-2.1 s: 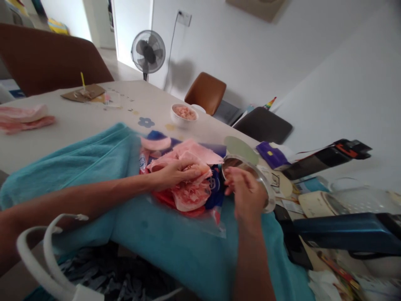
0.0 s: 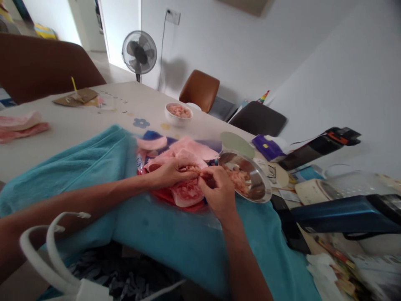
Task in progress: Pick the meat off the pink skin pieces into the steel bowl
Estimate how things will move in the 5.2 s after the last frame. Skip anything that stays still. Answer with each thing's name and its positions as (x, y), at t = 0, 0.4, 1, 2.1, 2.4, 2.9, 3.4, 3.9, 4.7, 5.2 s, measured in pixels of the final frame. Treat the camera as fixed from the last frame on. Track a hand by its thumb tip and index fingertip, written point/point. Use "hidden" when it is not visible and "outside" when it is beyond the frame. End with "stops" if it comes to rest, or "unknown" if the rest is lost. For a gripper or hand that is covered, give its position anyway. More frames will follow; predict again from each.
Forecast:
pink fleshy piece with thin skin: (194, 171) (192, 171) (192, 170) (193, 168) (196, 170) (204, 169) (217, 162) (212, 163) stops
left hand: (199, 174)/(195, 177) (200, 173)/(184, 176) (197, 172)/(184, 174) (190, 165)/(189, 165) (193, 169)/(200, 170) (217, 173)/(210, 177) (224, 168)/(217, 173) (219, 168)/(215, 173) (218, 165)/(214, 167) (218, 166)/(213, 168)
right hand: (201, 176)/(200, 177) (201, 174)/(204, 175) (204, 170)/(207, 172) (224, 167)/(225, 170) (213, 171)/(213, 169) (218, 168)/(218, 166) (232, 164)/(230, 160) (222, 166)/(223, 166) (227, 168)/(226, 166) (217, 168)/(220, 167)

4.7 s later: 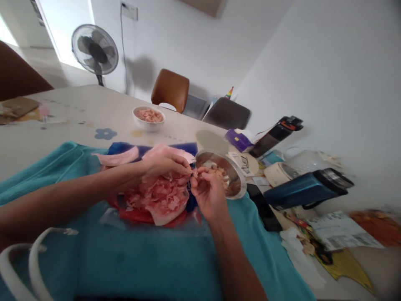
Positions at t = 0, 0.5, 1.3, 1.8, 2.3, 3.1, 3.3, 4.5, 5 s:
right hand: (202, 173)/(200, 172) (192, 176)/(195, 174) (201, 171)/(204, 172) (221, 166)/(218, 169) (196, 173)/(193, 170) (202, 172)/(199, 177) (195, 174)/(193, 172) (219, 167)/(217, 165) (194, 176)/(190, 175)

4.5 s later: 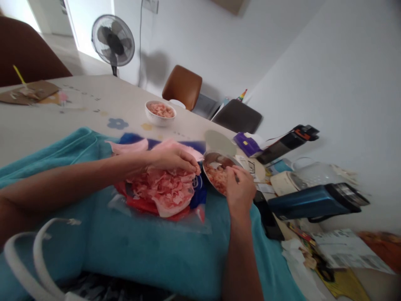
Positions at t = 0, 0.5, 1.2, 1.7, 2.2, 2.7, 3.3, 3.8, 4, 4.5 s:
pink fleshy piece with thin skin: (190, 169) (191, 169) (181, 174) (173, 180) (173, 182) (178, 177) (180, 177) stops
right hand: (227, 168)/(225, 166) (202, 174)/(198, 172) (229, 165)/(226, 170) (192, 183)/(186, 177) (196, 176)/(192, 180) (198, 173)/(193, 171) (197, 173)/(191, 171) (184, 180)/(188, 175) (184, 179)/(187, 178) (189, 180)/(190, 179)

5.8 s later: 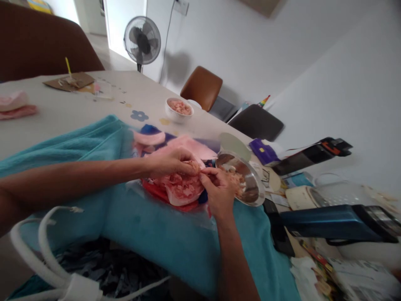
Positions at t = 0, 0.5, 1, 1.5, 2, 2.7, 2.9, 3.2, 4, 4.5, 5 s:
pink fleshy piece with thin skin: (194, 167) (194, 165) (194, 169) (196, 169) (196, 172) (191, 173) (192, 173) (191, 172) (191, 173) (194, 173) (199, 177)
left hand: (200, 172)/(200, 172) (196, 171)/(198, 167) (197, 177)/(197, 172) (198, 175)/(203, 172) (200, 179)/(191, 182) (199, 183)/(197, 181) (198, 182)/(197, 180) (199, 181)/(197, 177) (197, 183)/(194, 174) (198, 181)/(196, 173) (199, 181)/(199, 172)
right hand: (201, 173)/(202, 172) (211, 171)/(211, 169) (246, 168)/(243, 168) (222, 168)/(219, 163) (195, 178)/(197, 166) (198, 175)/(196, 173) (202, 175)/(199, 175) (199, 175)/(199, 174) (197, 177)/(201, 176) (216, 171)/(221, 171) (240, 169)/(239, 169)

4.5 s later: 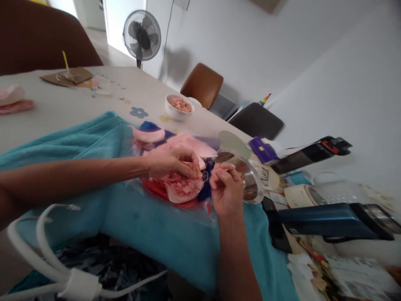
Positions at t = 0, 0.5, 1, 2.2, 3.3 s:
right hand: (216, 169)/(221, 169) (240, 167)/(239, 167) (245, 170)/(247, 165) (197, 172)/(196, 175) unknown

